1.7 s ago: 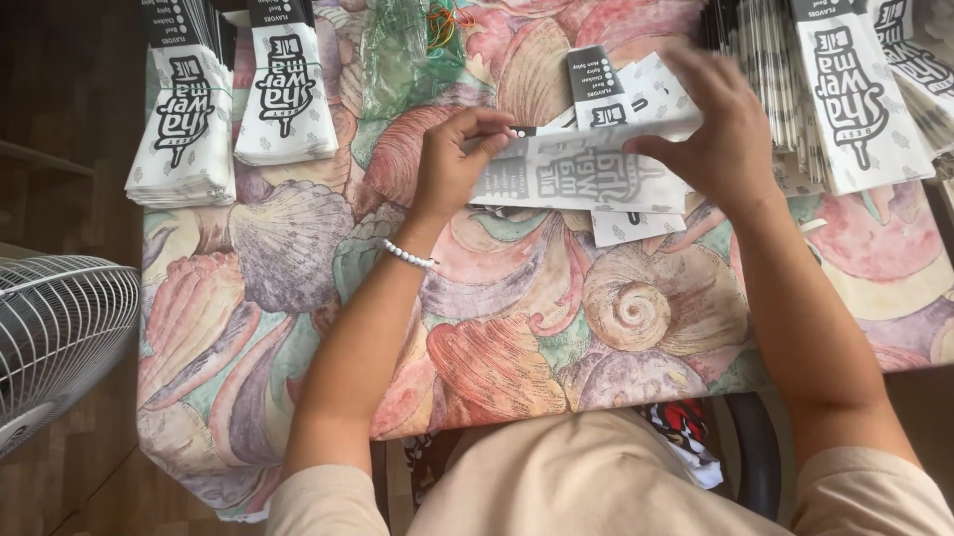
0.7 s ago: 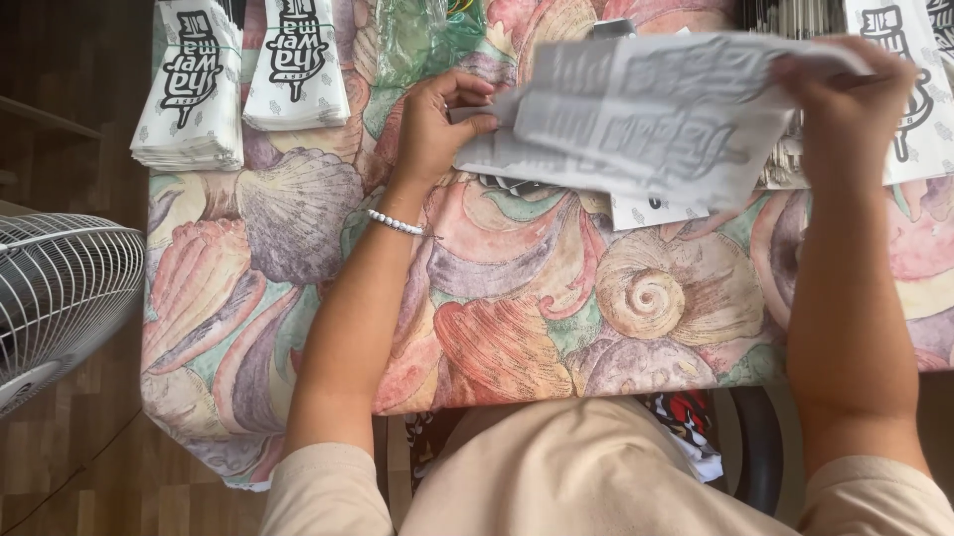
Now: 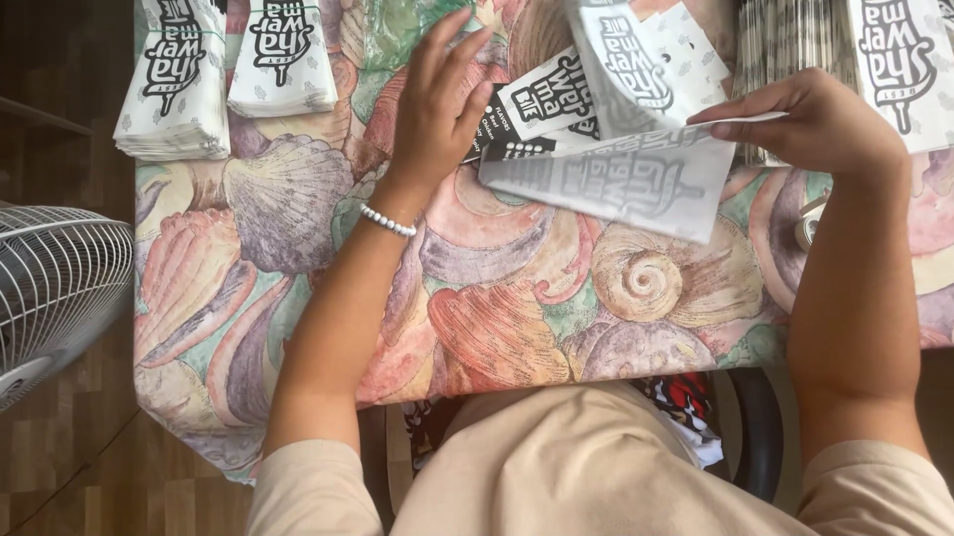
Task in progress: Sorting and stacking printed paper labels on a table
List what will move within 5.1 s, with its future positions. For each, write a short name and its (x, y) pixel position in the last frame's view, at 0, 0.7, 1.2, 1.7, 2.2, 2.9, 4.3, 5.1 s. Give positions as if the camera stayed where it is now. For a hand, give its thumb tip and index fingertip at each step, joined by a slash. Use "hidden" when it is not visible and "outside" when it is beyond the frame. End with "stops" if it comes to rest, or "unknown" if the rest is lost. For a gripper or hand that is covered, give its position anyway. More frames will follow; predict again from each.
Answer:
folded strip of printed labels: (626, 176) (708, 58) hidden hidden hidden hidden hidden hidden
folded strip of printed labels: (897, 52) (897, 52) (897, 52) (769, 17) (624, 120) (642, 89) (606, 115) hidden
folded strip of printed labels: hidden hidden hidden hidden (926, 38) (926, 38) (926, 38) (885, 49)
left hand: (485, 79)/(488, 34) (597, 104)/(577, 98) (607, 113)/(612, 82) (564, 93)/(566, 61) (554, 115)/(554, 99) (504, 94)/(498, 69) (559, 97)/(561, 53) (576, 179)/(569, 98)
right hand: (715, 138)/(702, 121) (798, 58)/(785, 40) (741, 76)/(797, 15) (806, 59)/(769, 70) (673, 132)/(687, 83) (767, 60)/(792, 38) (673, 183)/(621, 150) (818, 70)/(857, 93)

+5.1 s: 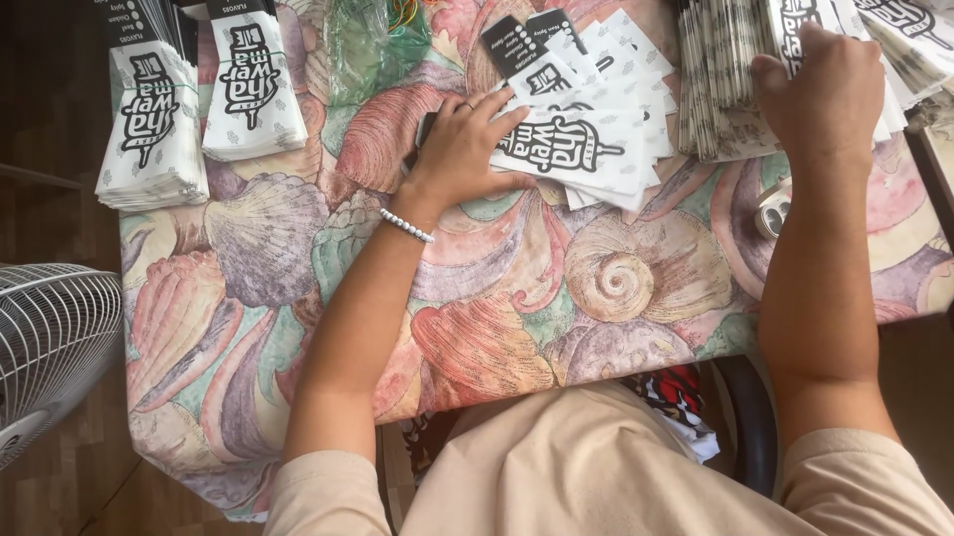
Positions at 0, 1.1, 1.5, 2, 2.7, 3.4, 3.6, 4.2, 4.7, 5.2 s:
bunch of loose printed paper labels: (566, 127) (566, 127) (571, 119) (554, 108) (543, 115) (533, 125) (531, 124) (539, 143) (550, 148) (563, 139)
folded strip of printed labels: (812, 37) (601, 129) (606, 294) stops
left hand: (541, 186)/(528, 109) (530, 145)/(528, 87) (513, 192)/(546, 79) (503, 174)/(476, 63) (498, 180)/(512, 53) (430, 183)/(448, 81) (445, 186)/(451, 79) (476, 211)/(477, 87) (532, 232)/(526, 84) (509, 189)/(523, 91)
right hand: (761, 61)/(800, 80) (653, 142)/(660, 136) (624, 259)/(604, 208) (541, 121)/(587, 31) (550, 101)/(554, 51) (493, 90)/(508, 79) (512, 90)/(504, 45) (479, 62)/(478, 65) (526, 100)/(486, 73) (539, 132)/(522, 81)

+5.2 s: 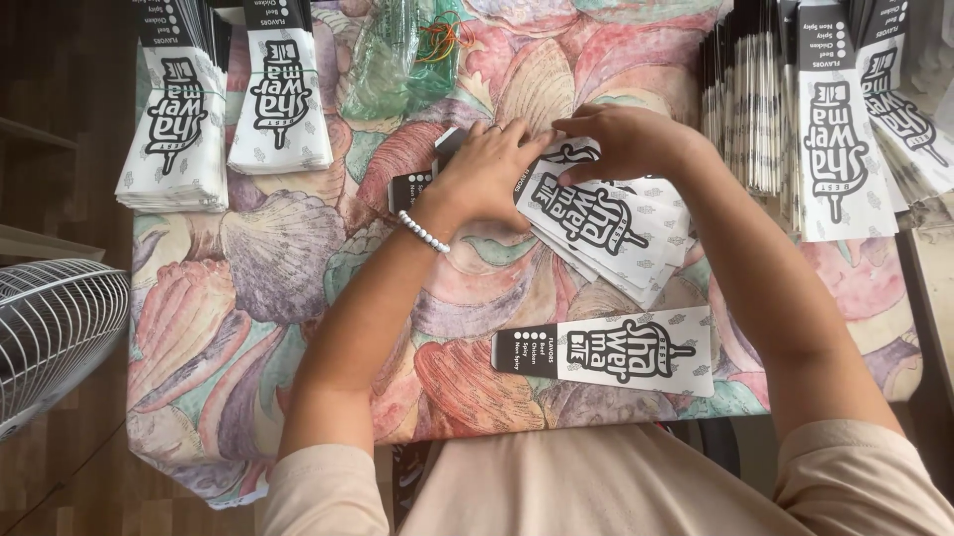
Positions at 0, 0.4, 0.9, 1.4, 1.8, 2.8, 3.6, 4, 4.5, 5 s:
bunch of loose printed paper labels: (589, 211) (590, 216) (589, 122) (602, 90) (577, 108) (520, 197) (517, 199) (499, 193) (436, 182) (495, 191)
left hand: (524, 230)/(550, 139) (517, 225)/(551, 153) (547, 102)/(463, 17) (592, 149)/(528, 39) (580, 139)/(538, 63) (521, 175)/(513, 172) (510, 185)/(489, 159) (486, 176)/(480, 163) (414, 150)/(411, 124) (483, 168)/(477, 158)
right hand: (561, 185)/(550, 129) (558, 205)/(559, 157) (590, 111)/(604, 69) (572, 145)/(587, 97) (573, 166)/(575, 96) (570, 139)/(577, 145) (579, 146)/(600, 106) (577, 165)/(601, 104) (604, 148)/(604, 116) (559, 164)/(555, 129)

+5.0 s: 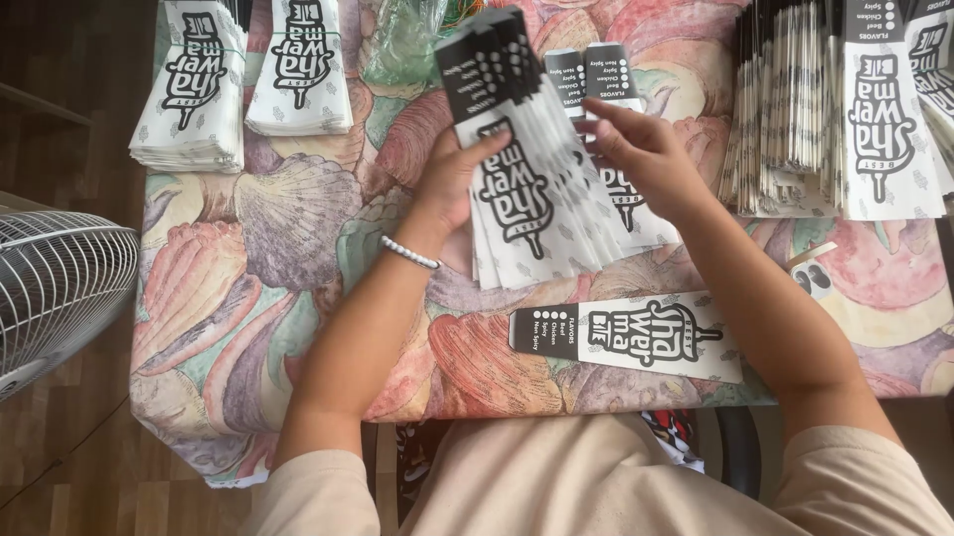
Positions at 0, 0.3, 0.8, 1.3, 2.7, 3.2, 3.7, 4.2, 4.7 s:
bunch of loose printed paper labels: (522, 164) (534, 171) (535, 174) (532, 171) (533, 178) stops
left hand: (511, 138)/(504, 129) (530, 145)/(518, 126) (526, 149)/(516, 132) stops
right hand: (591, 135)/(586, 103) (585, 141)/(590, 130) (590, 142)/(591, 103) (577, 157)/(581, 114) (607, 118)/(624, 84) (590, 137)/(602, 102) (603, 121)/(623, 72) (592, 128)/(607, 84) (608, 112)/(633, 70)

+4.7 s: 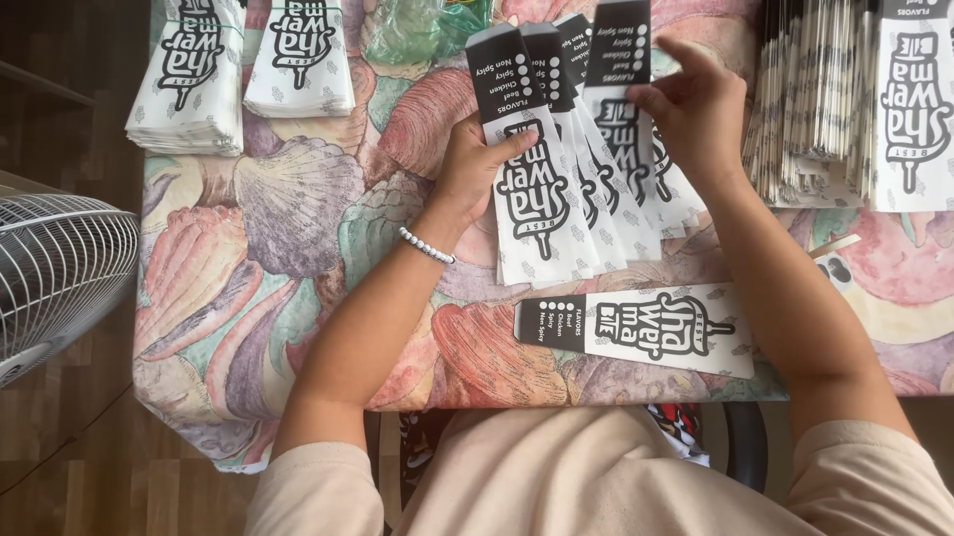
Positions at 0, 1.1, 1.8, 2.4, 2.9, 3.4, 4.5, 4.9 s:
bunch of loose printed paper labels: (540, 164) (544, 161) (596, 149) (670, 208) (648, 235) stops
folded strip of printed labels: (637, 326) (637, 326) (637, 326) (637, 326) (647, 347) (612, 304) (640, 151) (649, 146)
left hand: (539, 138)/(528, 119) (543, 140)/(534, 117) (562, 96)/(507, 52) (599, 204)/(581, 165) (555, 367)/(566, 340) (556, 315)/(557, 314) (521, 126)/(511, 94) (514, 126)/(506, 100)
right hand: (623, 93)/(651, 47) (639, 87)/(666, 30) (640, 111)/(686, 42) (637, 166)/(641, 126) (674, 378)/(659, 302) (657, 347)/(658, 333) (724, 138)/(734, 126) (746, 133)/(767, 119)

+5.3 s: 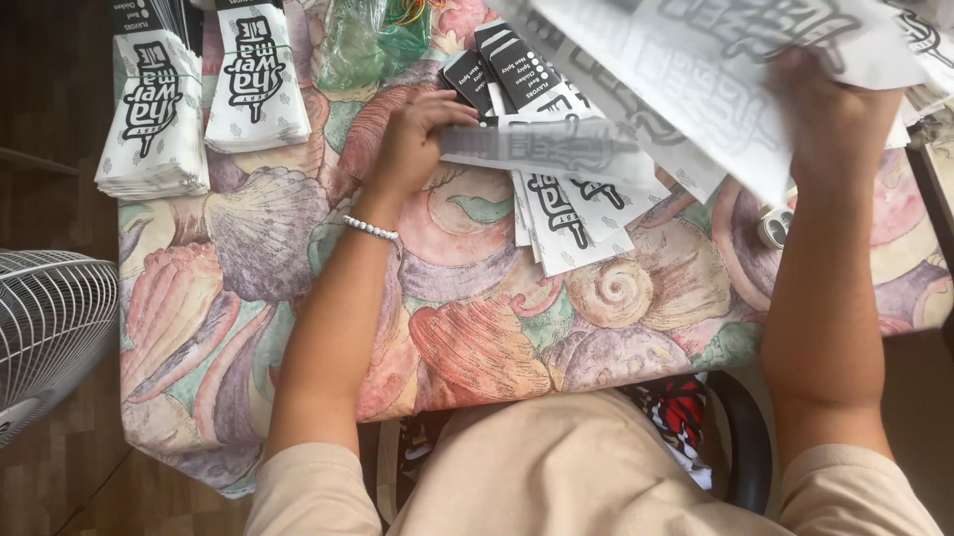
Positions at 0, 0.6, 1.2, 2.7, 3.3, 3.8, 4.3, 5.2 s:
bunch of loose printed paper labels: (566, 171) (566, 171) (589, 166) (551, 149) (558, 123) (536, 120) stops
folded strip of printed labels: (715, 67) (679, 82) (594, 149) hidden hidden hidden hidden hidden
folded strip of printed labels: (832, 60) (832, 60) (832, 60) (832, 60) (823, 48) (831, 33) (520, 175) (583, 59)
left hand: (447, 132)/(473, 123) (492, 141)/(505, 123) (545, 78)/(577, 55) (495, 196)/(517, 80) (497, 175)/(521, 67) (506, 172)/(485, 75) (481, 206)/(472, 161) (462, 54)/(460, 47)
right hand: (783, 60)/(813, 60) (765, 63)/(771, 60) (647, 210)/(615, 139) (596, 202)/(617, 75) (752, 70)/(768, 94) (829, 63)/(799, 79) (573, 187)/(564, 163) (701, 52)/(668, 50)

